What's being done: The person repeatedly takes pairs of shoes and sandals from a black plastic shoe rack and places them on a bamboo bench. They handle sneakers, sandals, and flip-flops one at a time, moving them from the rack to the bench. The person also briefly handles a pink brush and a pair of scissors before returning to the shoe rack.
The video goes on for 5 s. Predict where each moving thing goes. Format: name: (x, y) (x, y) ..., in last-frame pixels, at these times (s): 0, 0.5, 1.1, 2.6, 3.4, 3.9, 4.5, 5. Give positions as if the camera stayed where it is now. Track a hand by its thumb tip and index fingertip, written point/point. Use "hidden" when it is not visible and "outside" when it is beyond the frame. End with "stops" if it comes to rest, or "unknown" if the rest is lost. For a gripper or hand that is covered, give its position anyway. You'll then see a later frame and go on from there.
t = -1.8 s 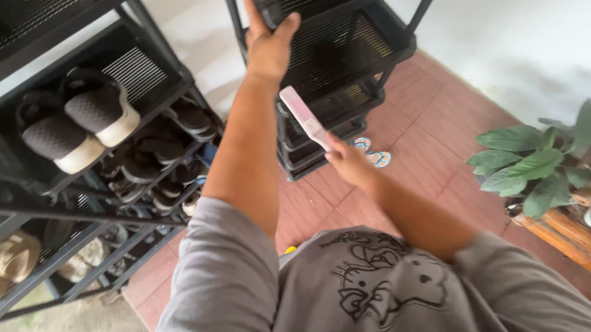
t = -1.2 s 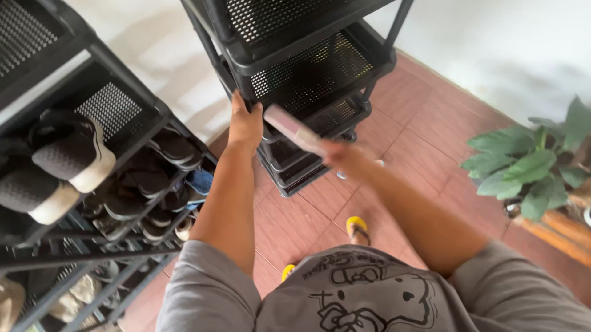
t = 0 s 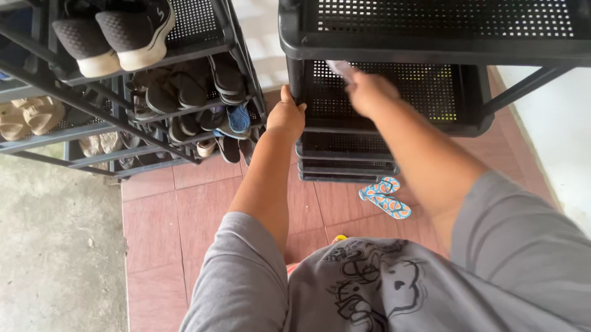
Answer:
pink hand brush with black bristles: (343, 71) (334, 68) (362, 109) (568, 217) outside outside outside outside
empty black plastic shoe rack: (379, 92) (378, 94) (376, 63) (395, 116) (393, 111) (393, 113) (386, 110) (380, 110)
left hand: (301, 106)/(281, 87) (301, 107)/(281, 89) (300, 101)/(286, 92) (317, 105)/(296, 83) (306, 115)/(290, 92) (305, 119)/(287, 96) (302, 124)/(280, 99) (306, 111)/(288, 85)
right hand: (346, 86)/(346, 73) (342, 78)/(337, 66) (380, 142)/(382, 125) (505, 267)/(508, 262) outside outside outside outside

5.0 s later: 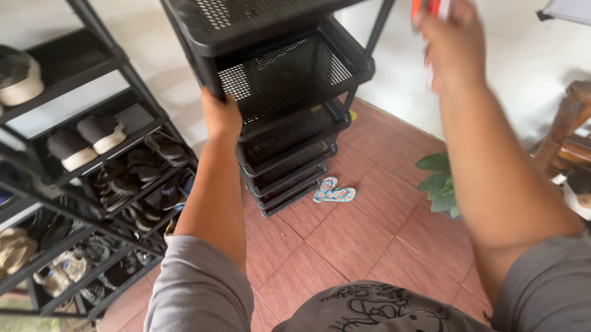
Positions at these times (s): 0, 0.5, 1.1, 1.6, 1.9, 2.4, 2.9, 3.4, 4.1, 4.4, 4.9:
pink hand brush with black bristles: (443, 11) (414, 143) (387, 154) (446, 166) (516, 184) (563, 215) outside outside outside outside outside
empty black plastic shoe rack: (286, 97) (283, 123) (277, 114) stops
orange-handled scissors: (424, 7) (391, 168) (365, 173) (441, 185) (507, 198) (530, 210) outside outside outside outside outside
left hand: (229, 95)/(210, 84) (234, 105)/(206, 93) (261, 128)/(242, 127) (426, 192)/(434, 201) (481, 209)/(486, 208) (495, 226)/(508, 221) outside outside outside outside outside
right hand: (418, 21)/(424, 10) (392, 175)/(395, 172) (371, 187)/(372, 185) (428, 209)/(429, 205) (486, 221)/(485, 216) (521, 240)/(520, 235) outside outside outside outside outside

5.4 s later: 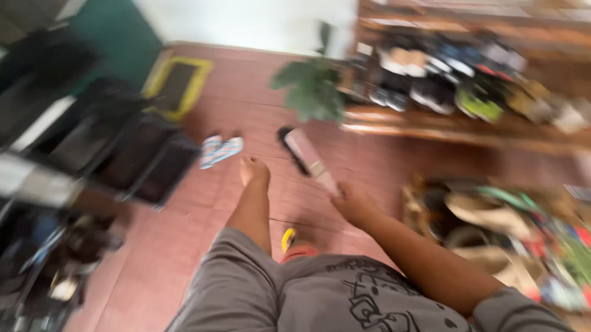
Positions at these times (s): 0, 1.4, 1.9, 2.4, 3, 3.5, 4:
pink hand brush with black bristles: (307, 160) (70, 67) (109, 133) (88, 86) (13, 80) (68, 92) (59, 14)
empty black plastic shoe rack: (92, 134) (92, 134) (3, 91) (7, 90) (56, 73) (70, 70) (66, 69)
left hand: (264, 155)/(262, 153) outside outside outside outside (23, 105)/outside (54, 109)/(31, 101)
right hand: (333, 198)/(336, 187) (114, 108)/(100, 90) (146, 141)/(141, 131) (123, 120)/(116, 106) (97, 105)/(72, 75) (137, 107)/(122, 84) (117, 28)/(102, 4)

